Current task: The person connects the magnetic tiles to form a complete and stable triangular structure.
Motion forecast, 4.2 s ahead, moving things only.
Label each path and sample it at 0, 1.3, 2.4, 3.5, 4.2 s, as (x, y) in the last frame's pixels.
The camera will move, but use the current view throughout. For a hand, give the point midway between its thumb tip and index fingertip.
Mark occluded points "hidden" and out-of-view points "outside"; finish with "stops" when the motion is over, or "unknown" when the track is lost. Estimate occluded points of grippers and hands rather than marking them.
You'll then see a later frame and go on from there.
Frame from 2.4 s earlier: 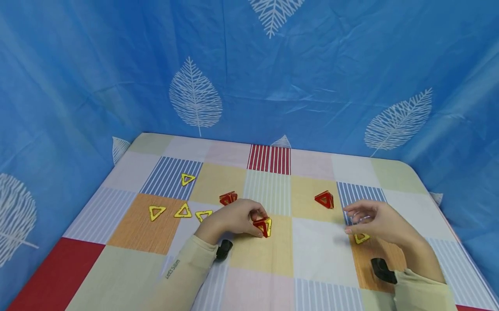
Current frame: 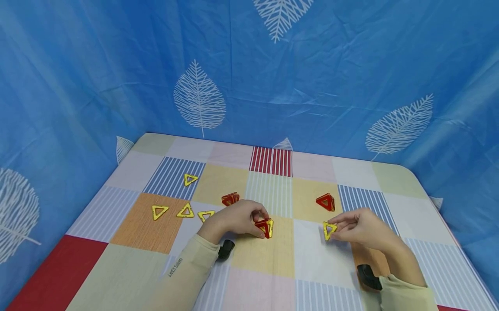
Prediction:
red and yellow magnetic tile pyramid: (265, 228) hidden (265, 227) (271, 221) (293, 207)
yellow triangular magnetic tile: (329, 230) (278, 228) (272, 225) hidden hidden
right hand: (333, 233) (280, 230) (274, 228) (272, 224) (296, 208)

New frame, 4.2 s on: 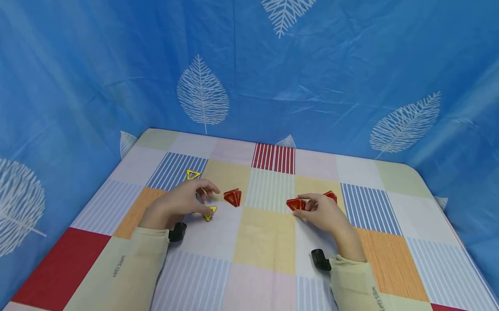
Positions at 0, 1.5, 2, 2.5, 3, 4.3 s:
red and yellow magnetic tile pyramid: (296, 205) (308, 201) stops
yellow triangular magnetic tile: hidden (201, 203) (246, 221) (261, 230) stops
left hand: (217, 204) (205, 205) (249, 225) (262, 233) (262, 232) (206, 211)
right hand: (298, 206) (311, 201) (312, 200) (313, 198) (301, 205) (261, 231)

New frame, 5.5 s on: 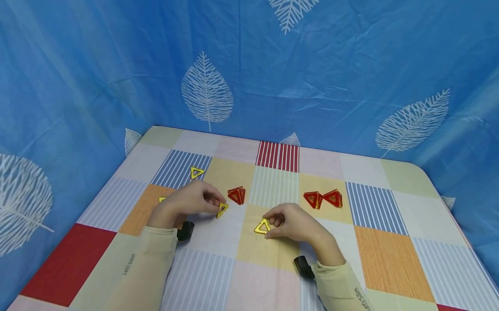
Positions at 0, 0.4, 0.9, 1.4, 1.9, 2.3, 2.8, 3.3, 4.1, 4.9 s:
yellow triangular magnetic tile: (222, 209) (230, 213) (253, 220) (260, 220) (260, 221) (260, 221) (261, 220) (260, 222) (265, 223) (265, 223)
left hand: (223, 208) (234, 214) (255, 221) (260, 222) (261, 222) (258, 224) (256, 223) (261, 224) (253, 208) (194, 166)

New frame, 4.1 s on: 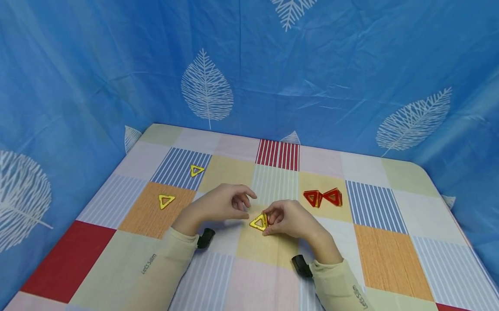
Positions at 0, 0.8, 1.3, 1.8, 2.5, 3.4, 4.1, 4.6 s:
yellow triangular magnetic tile: (196, 170) (196, 170) (197, 171) (196, 171) (205, 171) (244, 189) (259, 215) (261, 216)
left hand: (252, 207) (194, 164) (192, 169) (192, 171) (206, 170) (245, 189) (259, 214) (259, 216)

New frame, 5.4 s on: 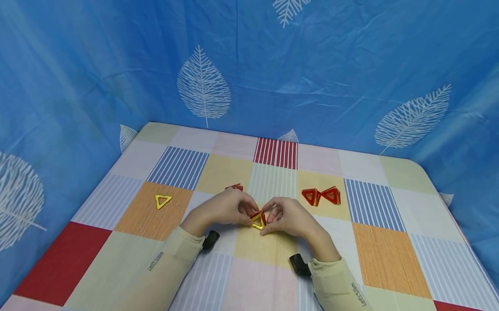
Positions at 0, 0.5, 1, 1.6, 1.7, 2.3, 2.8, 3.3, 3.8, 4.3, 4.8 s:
yellow triangular magnetic tile: (162, 200) (162, 200) (162, 200) (162, 200) (162, 200) (162, 200) (163, 203) (166, 199) (173, 201) (185, 202) (224, 212)
left hand: (256, 220) (255, 218) (256, 214) (240, 202) (230, 199) (165, 195) (159, 202) (161, 198) (174, 198) (185, 199) (224, 207)

